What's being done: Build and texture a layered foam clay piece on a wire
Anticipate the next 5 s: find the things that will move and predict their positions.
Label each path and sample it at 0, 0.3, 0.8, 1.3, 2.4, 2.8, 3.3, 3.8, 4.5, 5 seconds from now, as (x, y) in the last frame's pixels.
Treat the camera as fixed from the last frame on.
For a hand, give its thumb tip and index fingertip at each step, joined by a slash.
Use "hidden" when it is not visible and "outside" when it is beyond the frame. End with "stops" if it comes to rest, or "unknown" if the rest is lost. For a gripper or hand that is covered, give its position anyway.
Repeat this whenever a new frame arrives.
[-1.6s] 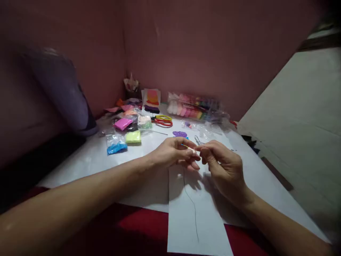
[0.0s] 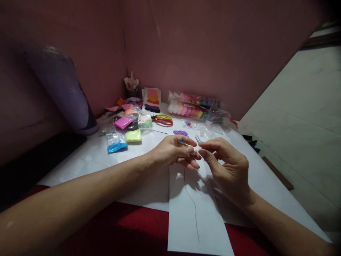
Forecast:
small pale pink foam clay piece: (197, 150) (197, 152) (197, 151) (197, 152) (195, 148) (195, 150) (193, 150) (194, 149) (195, 143) (196, 149)
left hand: (195, 150)/(198, 146) (195, 150)/(197, 147) (196, 150)/(197, 147) (196, 154)/(199, 150) (195, 148)/(200, 146) (201, 142)/(197, 147) (201, 142)/(196, 145) (199, 143)/(195, 145) (196, 143)/(190, 140) (200, 145)/(196, 139)
right hand: (200, 150)/(200, 149) (200, 149)/(202, 155) (200, 149)/(203, 154) (203, 147)/(199, 155) (199, 153)/(195, 146) (198, 151)/(196, 149) (196, 152)/(196, 151) (196, 152)/(197, 152) (202, 142)/(204, 144) (194, 154)/(194, 147)

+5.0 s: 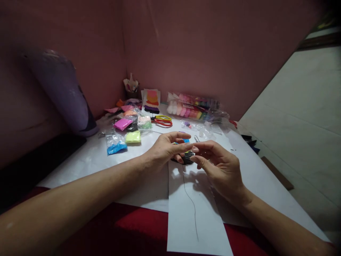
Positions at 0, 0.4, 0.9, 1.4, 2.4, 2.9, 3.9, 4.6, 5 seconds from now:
left hand: (198, 146)/(194, 139) (202, 147)/(193, 153) (198, 149)/(194, 146) (197, 147)/(191, 147) (202, 143)/(192, 153) (199, 151)/(195, 152) (192, 147)/(190, 147) (195, 148)/(196, 150) (192, 148)/(193, 149)

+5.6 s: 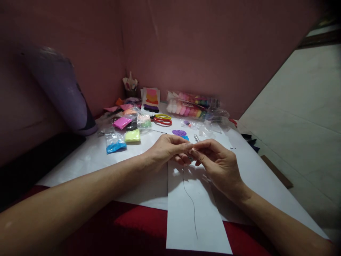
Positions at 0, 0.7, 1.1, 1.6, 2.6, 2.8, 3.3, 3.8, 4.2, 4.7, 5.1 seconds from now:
left hand: (197, 145)/(194, 150) (195, 147)/(190, 147) (191, 150)/(188, 148) (188, 142)/(185, 139) (196, 145)/(193, 149) (195, 148)/(193, 147) (185, 140)/(184, 135) (196, 146)/(193, 145) (199, 147)/(194, 150) (199, 148)/(197, 150) (193, 145)/(191, 145)
right hand: (192, 151)/(193, 150) (193, 151)/(191, 150) (191, 151)/(192, 152) (196, 143)/(196, 143) (193, 149)/(194, 148) (193, 151)/(196, 146) (199, 140)/(200, 142) (191, 150)/(192, 147) (193, 150)/(191, 147) (193, 150)/(192, 149) (192, 148)/(195, 148)

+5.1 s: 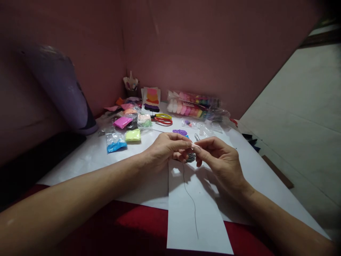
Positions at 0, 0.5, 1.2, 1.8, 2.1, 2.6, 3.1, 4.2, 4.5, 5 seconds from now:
left hand: (194, 144)/(192, 145) (196, 144)/(194, 142) (196, 147)/(193, 149) (188, 141)/(186, 140) (196, 145)/(196, 148) (197, 147)/(196, 151) (198, 148)/(196, 151) (196, 148)/(192, 151) (197, 144)/(194, 149) (195, 146)/(193, 144)
right hand: (193, 147)/(195, 148) (196, 142)/(196, 142) (193, 149)/(193, 148) (199, 142)/(199, 141) (193, 148)/(191, 146) (193, 149)/(192, 143) (194, 149)/(193, 146) (191, 152)/(192, 150) (194, 150)/(195, 149) (195, 148)/(197, 146)

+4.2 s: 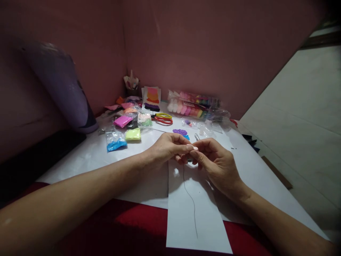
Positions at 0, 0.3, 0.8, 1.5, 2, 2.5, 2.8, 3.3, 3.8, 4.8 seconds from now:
small pale pink foam clay piece: (194, 148) (195, 146) (194, 145) (193, 147) (192, 148) (192, 149) (192, 149) (193, 151) (192, 149) (193, 140)
left hand: (197, 148)/(192, 151) (198, 143)/(194, 148) (196, 146)/(193, 144) (197, 145)/(195, 148) (200, 141)/(190, 150) (201, 145)/(190, 148) (199, 144)/(190, 143) (199, 147)/(191, 148) (195, 146)/(194, 148) (188, 139)/(186, 137)
right hand: (191, 151)/(192, 150) (194, 149)/(195, 149) (195, 147)/(197, 146) (193, 145)/(193, 145) (194, 151)/(193, 149) (196, 151)/(195, 142) (193, 152)/(190, 146) (193, 153)/(191, 150) (193, 152)/(192, 150) (196, 145)/(199, 142)

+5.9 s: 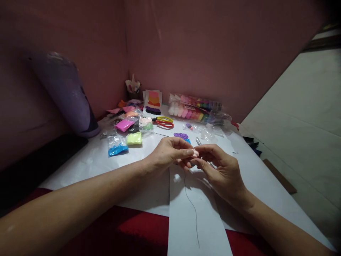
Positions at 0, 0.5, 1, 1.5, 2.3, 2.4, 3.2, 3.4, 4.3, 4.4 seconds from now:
small pale pink foam clay piece: (196, 153) (195, 153) (193, 145) (194, 153) (195, 153) (195, 155) (194, 151) (192, 147) (196, 152) (196, 152)
left hand: (203, 153)/(195, 152) (197, 153)/(194, 153) (190, 143)/(186, 141) (205, 156)/(191, 151) (204, 154)/(191, 154) (204, 159)/(193, 155) (193, 151)/(189, 148) (188, 147)/(186, 142) (202, 153)/(198, 153) (204, 154)/(197, 153)
right hand: (194, 159)/(195, 153) (195, 157)/(195, 156) (200, 147)/(200, 148) (192, 157)/(193, 153) (195, 152)/(197, 152) (193, 155)/(197, 155) (198, 150)/(199, 151) (201, 146)/(201, 148) (195, 156)/(197, 145) (194, 157)/(198, 148)

